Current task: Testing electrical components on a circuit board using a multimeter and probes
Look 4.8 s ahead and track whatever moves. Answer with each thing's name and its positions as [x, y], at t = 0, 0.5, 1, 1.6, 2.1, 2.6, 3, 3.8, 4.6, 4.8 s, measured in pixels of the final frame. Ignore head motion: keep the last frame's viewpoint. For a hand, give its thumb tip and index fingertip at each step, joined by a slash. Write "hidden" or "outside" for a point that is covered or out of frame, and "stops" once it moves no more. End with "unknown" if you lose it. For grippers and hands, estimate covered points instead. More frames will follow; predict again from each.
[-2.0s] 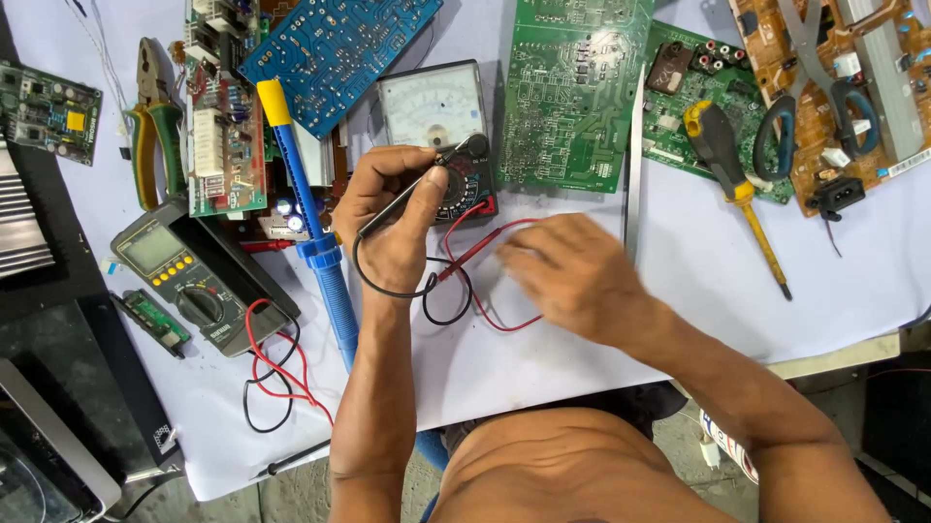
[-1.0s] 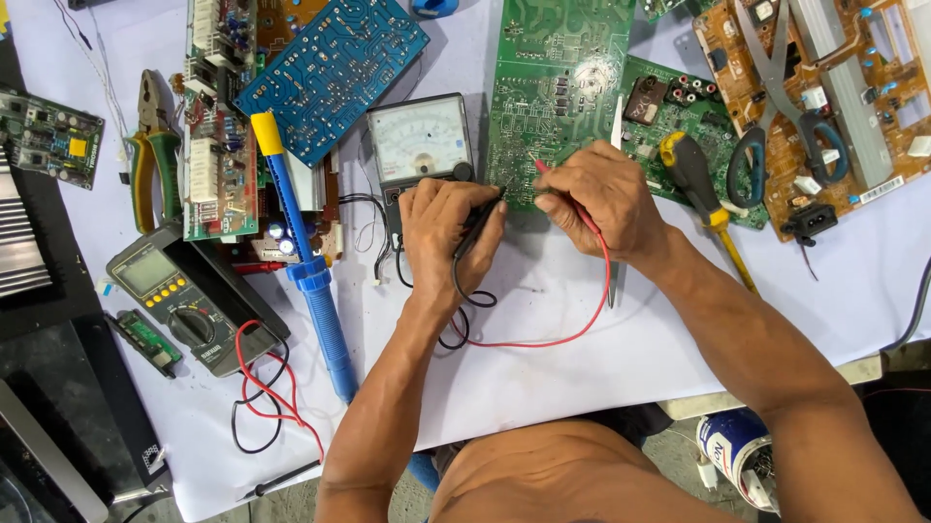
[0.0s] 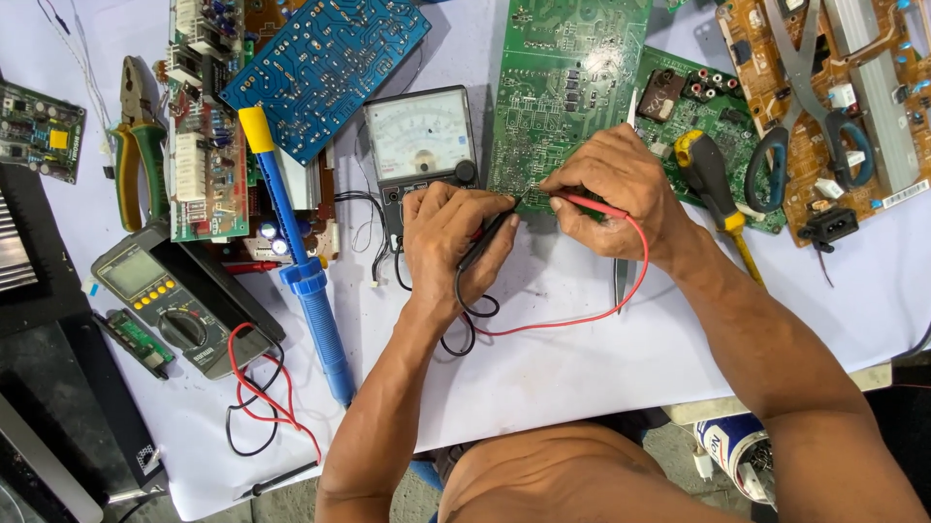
black multimeter probe: [486, 237] [488, 233] [481, 231] [475, 229] [478, 224] [481, 223] [485, 212] [492, 211] [485, 209] [481, 215]
red multimeter probe: [589, 205] [588, 202] [579, 200] [579, 195] [577, 192] [571, 188] [568, 180] [569, 177] [562, 176] [560, 181]
left hand: [517, 217]/[514, 207] [517, 209]/[515, 202] [508, 209]/[505, 204] [503, 200]/[500, 195] [505, 195]/[500, 188] [511, 193]/[506, 188] [506, 178]/[503, 172] [517, 177]/[515, 170] [507, 174]/[504, 166] [502, 179]/[502, 173]
right hand: [549, 195]/[548, 189] [553, 191]/[550, 186] [544, 191]/[537, 185] [545, 188]/[539, 179] [541, 182]/[538, 175] [541, 179]/[542, 169] [542, 170]/[545, 164] [545, 167]/[547, 164] [535, 171]/[534, 159] [535, 176]/[530, 164]

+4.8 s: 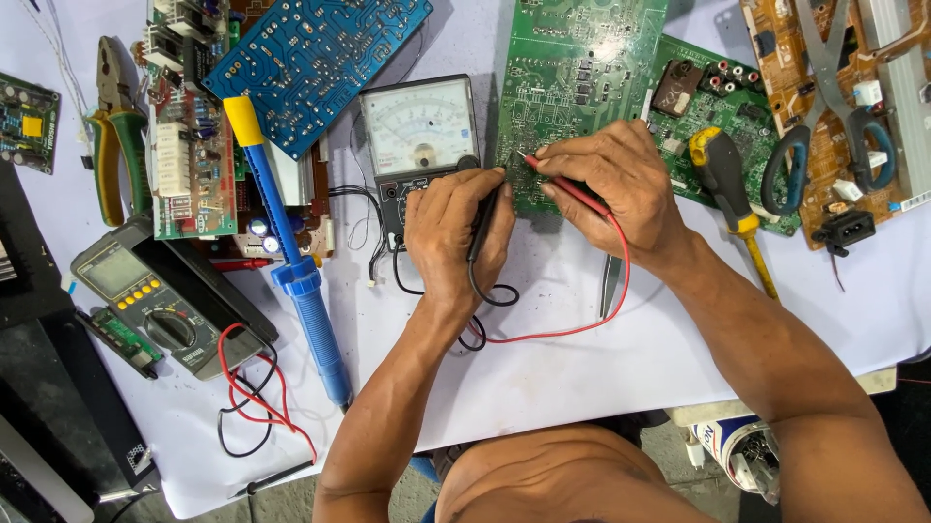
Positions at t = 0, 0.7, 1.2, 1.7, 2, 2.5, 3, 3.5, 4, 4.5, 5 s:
red multimeter probe: [569, 186] [557, 185] [554, 181] [557, 188] [585, 177] [584, 179] [583, 174] [582, 173] [581, 176] stops
left hand: [506, 181]/[506, 176] [497, 180]/[497, 174] [497, 182]/[500, 181] [497, 186]/[497, 183] [516, 180]/[514, 171] [519, 177]/[520, 171] [523, 181]/[521, 175] stops
right hand: [541, 179]/[536, 166] [531, 179]/[524, 163] [528, 170]/[521, 159] [534, 180]/[525, 170] [554, 170]/[553, 162] [558, 171]/[555, 164] [560, 165]/[555, 160] [558, 164]/[553, 156] [557, 165]/[554, 155] [557, 168]/[559, 158] [552, 172]/[554, 159]

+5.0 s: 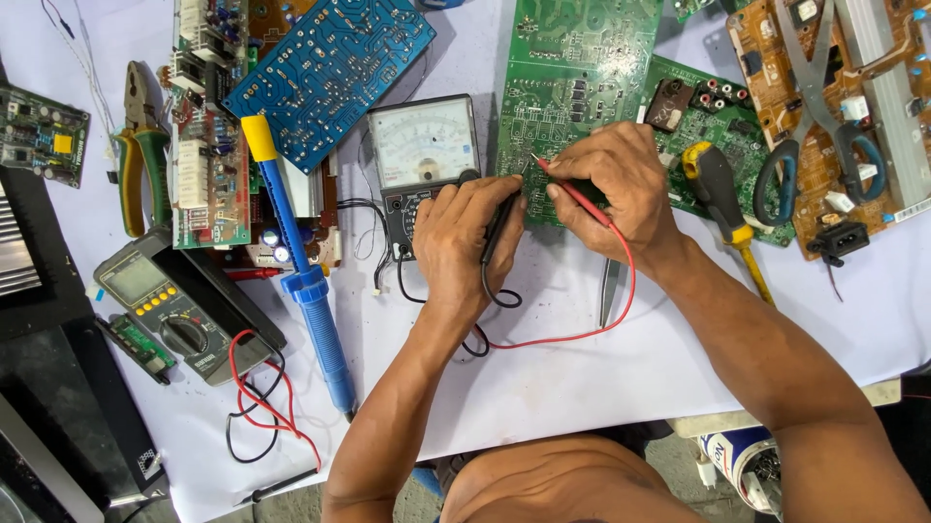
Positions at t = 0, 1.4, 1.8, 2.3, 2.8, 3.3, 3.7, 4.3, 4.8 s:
black multimeter probe: [498, 225] [488, 236] [490, 237] [494, 238] [487, 237] [486, 234] [481, 237] stops
long green circuit board: [575, 103] [542, 110] stops
left hand: [523, 192]/[520, 185] [515, 201]/[508, 193] [519, 204]/[515, 193] [523, 205]/[518, 197] [513, 201]/[511, 194] [512, 197]/[507, 191] [504, 199]/[502, 191] [505, 201]/[503, 196] [509, 204]/[506, 199]

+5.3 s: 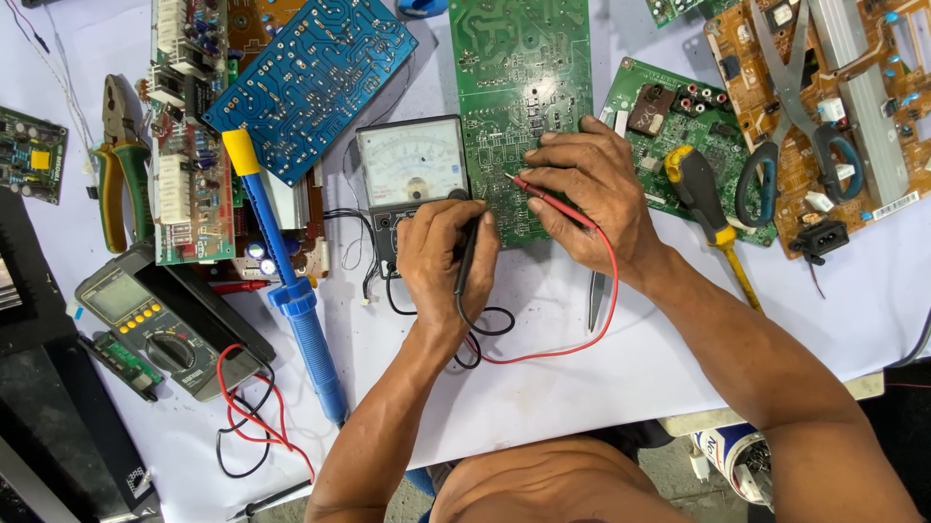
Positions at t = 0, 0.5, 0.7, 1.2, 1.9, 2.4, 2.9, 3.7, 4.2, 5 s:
black multimeter probe: [467, 253] [469, 255] [470, 255] [470, 252] [474, 246] [474, 249] [474, 250] [475, 250] [467, 260] [447, 257]
left hand: [487, 210]/[484, 205] [492, 215]/[489, 212] [491, 215]/[491, 212] [493, 211]/[491, 208] [490, 206]/[488, 199] [494, 214]/[492, 202] [497, 217]/[497, 207] [496, 216]/[498, 208] [491, 228]/[493, 223] [480, 233]/[484, 228]
right hand: [529, 199]/[523, 176] [527, 206]/[521, 185] [523, 208]/[517, 188] [525, 209]/[518, 191] [524, 199]/[513, 176] [530, 206]/[527, 188] [528, 208]/[526, 197] [529, 204]/[525, 188] [525, 208]/[519, 195] [530, 219]/[524, 211]

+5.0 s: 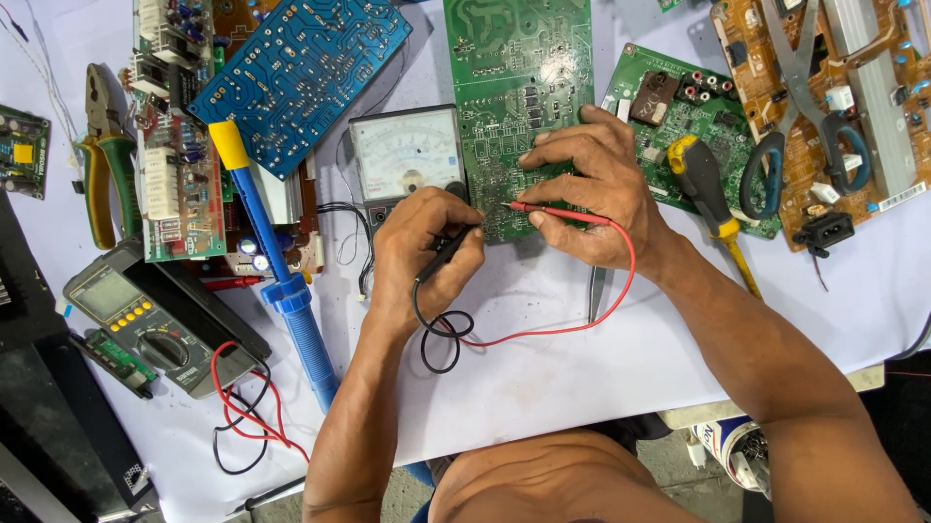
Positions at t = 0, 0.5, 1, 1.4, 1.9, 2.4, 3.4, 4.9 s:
black multimeter probe: [444, 253] [440, 252] [439, 253] [435, 257] [443, 254] [440, 252] [433, 255] [420, 251]
red multimeter probe: [561, 214] [562, 216] [565, 217] [565, 217] [568, 215] [567, 210] [557, 216] [548, 230]
left hand: [477, 228]/[482, 223] [477, 227]/[482, 222] [480, 232]/[484, 227] [476, 239]/[481, 234] [486, 238]/[488, 231] [482, 233]/[487, 228] [472, 232]/[477, 224] [460, 236]/[467, 228]

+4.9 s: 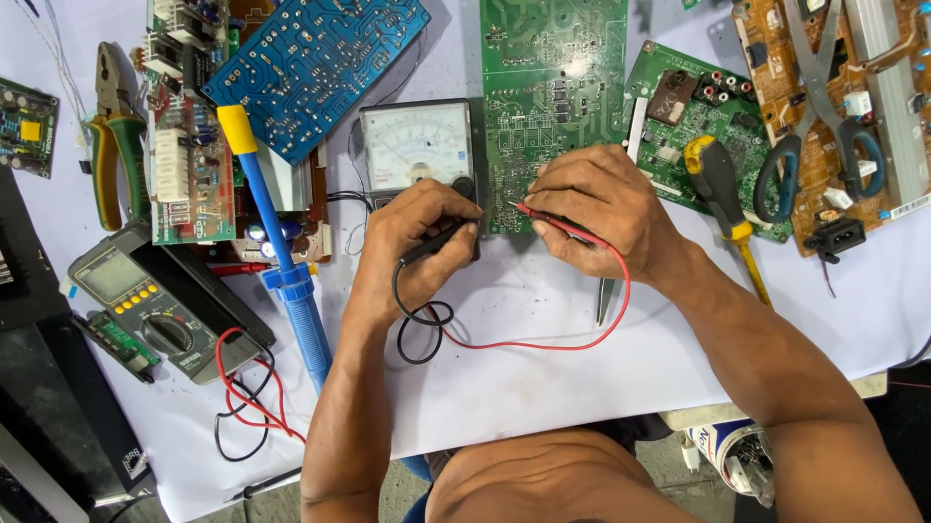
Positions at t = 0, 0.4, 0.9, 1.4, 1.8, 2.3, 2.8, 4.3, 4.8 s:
black multimeter probe: [433, 243] [439, 240] [434, 240] [436, 241] [442, 234] stops
red multimeter probe: [563, 227] [542, 226] [539, 228] [547, 229] [554, 217] [555, 219] [559, 217] [557, 212] [564, 225]
left hand: [475, 229]/[482, 221] [477, 225]/[482, 217] [476, 224]/[481, 218] [478, 226]/[483, 218] [477, 215]/[484, 202] [487, 214]/[492, 204] [488, 215]/[495, 205] [486, 211]/[490, 198] [484, 213]/[492, 205]

